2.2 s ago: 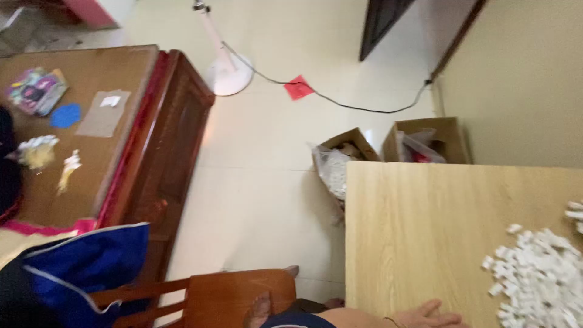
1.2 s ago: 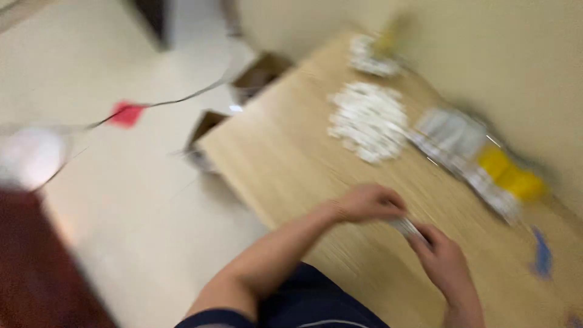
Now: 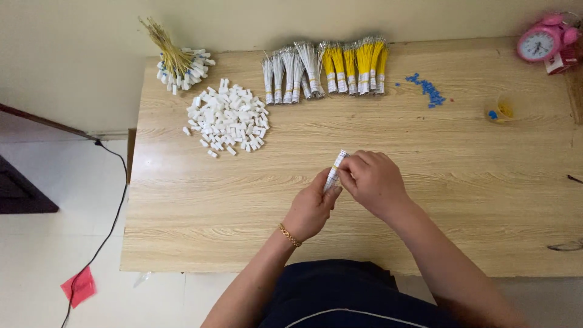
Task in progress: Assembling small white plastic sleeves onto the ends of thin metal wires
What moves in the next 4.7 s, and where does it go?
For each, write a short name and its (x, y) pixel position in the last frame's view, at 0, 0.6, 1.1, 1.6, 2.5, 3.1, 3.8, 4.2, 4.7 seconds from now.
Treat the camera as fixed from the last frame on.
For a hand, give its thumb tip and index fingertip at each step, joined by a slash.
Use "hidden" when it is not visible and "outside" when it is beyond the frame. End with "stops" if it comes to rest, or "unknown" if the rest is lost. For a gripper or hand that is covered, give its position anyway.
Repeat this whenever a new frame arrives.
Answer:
bundle of white wires: (332, 178) (321, 160) (322, 163) (318, 162) (315, 177) (318, 193) (339, 182) (337, 195) (314, 195)
white paper wrapper: (339, 162) (332, 144) (331, 147) (325, 149) (323, 166) (326, 180) (347, 158) (346, 163) (453, 156)
yellow rubber band: (337, 168) (329, 150) (342, 173) (335, 180) (413, 133) (527, 106) hidden hidden hidden
left hand: (339, 189)/(335, 171) (328, 168)/(327, 158) (323, 169)/(331, 160) (323, 170)/(329, 164) (317, 185)/(323, 178) (323, 192)/(327, 196) (341, 173)/(353, 180) (332, 180)/(349, 193) (316, 201)/(317, 209)
right hand: (340, 169)/(345, 170) (344, 176)/(345, 171) (347, 167)/(345, 165) (339, 169)/(336, 170) (417, 132)/(419, 132) (536, 104)/(531, 102) (345, 159)/(343, 163) (352, 167)/(352, 172) (459, 163)/(457, 161)

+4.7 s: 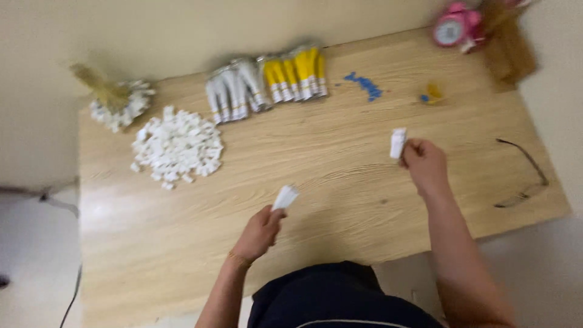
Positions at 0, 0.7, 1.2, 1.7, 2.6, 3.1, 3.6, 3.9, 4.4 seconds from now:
bundle of white wires: (280, 206) (301, 185) (291, 183) (301, 174) stops
white paper wrapper: (398, 143) (429, 280) hidden hidden hidden hidden hidden hidden hidden
pile of white plastic sleeves: (178, 146) (178, 146) (178, 146) (177, 145) (188, 172) (192, 177) (187, 182) (198, 182) (203, 181)
left hand: (282, 212)/(285, 219) (304, 190)/(295, 188) (278, 179)/(274, 162) (193, 111)/(181, 100) (212, 147)/(204, 137) (211, 118)/(208, 115) (230, 165)/(226, 153) (176, 130)/(162, 123) (187, 133)/(184, 129)
right hand: (405, 148)/(404, 147) (440, 220)/(444, 212) (296, 198)/(291, 172) (284, 190)/(280, 174) (281, 188)/(277, 172) (281, 187)/(277, 172) (281, 189)/(276, 173) (282, 188)/(277, 173) (233, 141)/(222, 133)

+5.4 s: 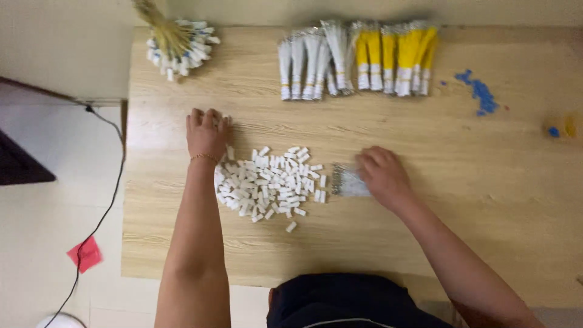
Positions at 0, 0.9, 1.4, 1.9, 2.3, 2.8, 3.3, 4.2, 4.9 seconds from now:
bundle of white wires: (363, 181) (371, 213) (367, 225) (371, 229) (372, 237) (366, 244) stops
small bunch of white wires: hidden hidden hidden (366, 197) (399, 175) (391, 181) (384, 203) (385, 195) (387, 206)
pile of white plastic sleeves: (269, 182) (255, 185) stops
white plastic sleeve: hidden hidden hidden hidden hidden (345, 202) (358, 198) hidden (351, 191)
left hand: (227, 118)/(215, 112) (325, 204)/(322, 190) (324, 185)/(321, 180) (352, 221)/(354, 216) (360, 237)/(362, 234) (348, 204)/(349, 191) (352, 191)/(353, 188) (351, 190)/(355, 194) (339, 185)/(343, 177)
right hand: (358, 169)/(358, 157) (357, 215)/(361, 195) (354, 218)/(358, 211) (370, 201)/(368, 200) (401, 180)/(395, 180) (379, 183)/(383, 183) (369, 208)/(373, 203) (368, 200)/(377, 209) (367, 211)/(377, 210)

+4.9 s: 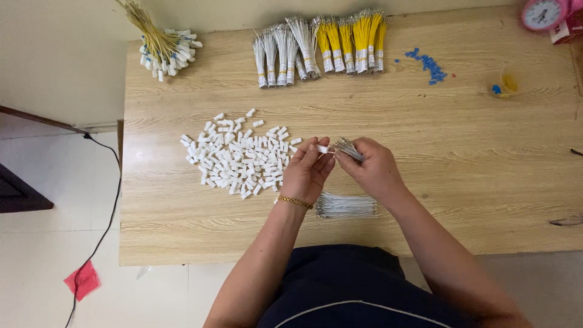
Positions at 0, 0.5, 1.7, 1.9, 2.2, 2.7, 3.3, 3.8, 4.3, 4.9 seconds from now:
small bunch of white wires: (351, 150) (344, 151) (396, 98) (377, 115) (351, 135) (342, 142) (350, 141) stops
white plastic sleeve: (322, 149) (326, 152) (314, 133) (312, 138) stops
left hand: (313, 146)/(315, 140) (319, 148)/(319, 145) (313, 131)/(310, 130) (304, 140)/(303, 132) (301, 145)/(297, 142) (322, 147)/(325, 145) (325, 148)/(327, 143) (321, 151)/(321, 138) stops
right hand: (334, 156)/(344, 155) (334, 154)/(338, 152) (386, 100)/(383, 103) (371, 115)/(369, 123) (344, 133)/(347, 143) (339, 144)/(344, 157) (339, 147)/(343, 150) (338, 145)/(339, 145) (338, 143)/(342, 150) (341, 141)/(344, 146)

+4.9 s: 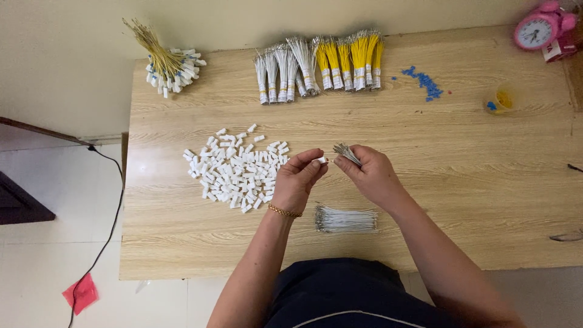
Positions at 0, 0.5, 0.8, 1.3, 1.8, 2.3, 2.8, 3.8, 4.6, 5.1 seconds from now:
small bunch of white wires: (349, 155) (346, 158) (343, 158) (353, 148) (369, 143) (344, 160) (345, 156) (344, 159) (341, 161) (340, 162)
white plastic sleeve: (321, 160) (325, 163) (325, 164) (325, 156) (316, 146) stops
left hand: (318, 163)/(317, 151) (320, 167)/(322, 158) (321, 166)/(322, 158) (320, 157)/(320, 152) (312, 173)/(310, 166) (316, 172)/(314, 165) (324, 166)/(326, 165) (315, 160)/(318, 154) (314, 156)/(319, 162) (318, 157)/(319, 165)
right hand: (339, 158)/(343, 162) (335, 162)/(340, 164) (337, 165)/(341, 166) (351, 149)/(350, 154) (364, 144)/(365, 154) (335, 165)/(340, 172) (339, 158)/(340, 169) (337, 164)/(341, 166) (334, 167)/(339, 165) (333, 168)/(338, 168)

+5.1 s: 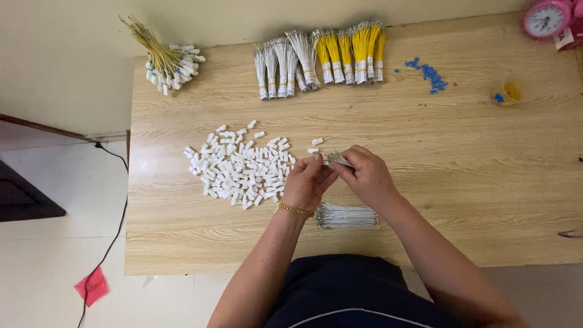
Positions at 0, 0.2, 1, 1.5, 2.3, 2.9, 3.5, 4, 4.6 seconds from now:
small bunch of white wires: (340, 159) (338, 159) (329, 155) (336, 136) (343, 130) (382, 117) (365, 117) (378, 98) (341, 114)
white plastic sleeve: (325, 161) (324, 163) (326, 147) (327, 139) (336, 155) (344, 167) hidden hidden hidden
left hand: (318, 153)/(319, 161) (316, 155)/(316, 162) (317, 148)/(318, 157) (292, 153)/(287, 151) (334, 163)/(334, 157) (323, 156)/(321, 155) (346, 168)/(346, 164) (326, 151)/(327, 141) (325, 125)/(324, 118)
right hand: (332, 164)/(338, 165) (331, 164)/(336, 167) (330, 161)/(333, 155) (337, 140)/(339, 140) (336, 131)/(336, 138) (373, 116)/(364, 120) (358, 114)/(350, 119) (370, 99)/(369, 107) (335, 119)/(337, 123)

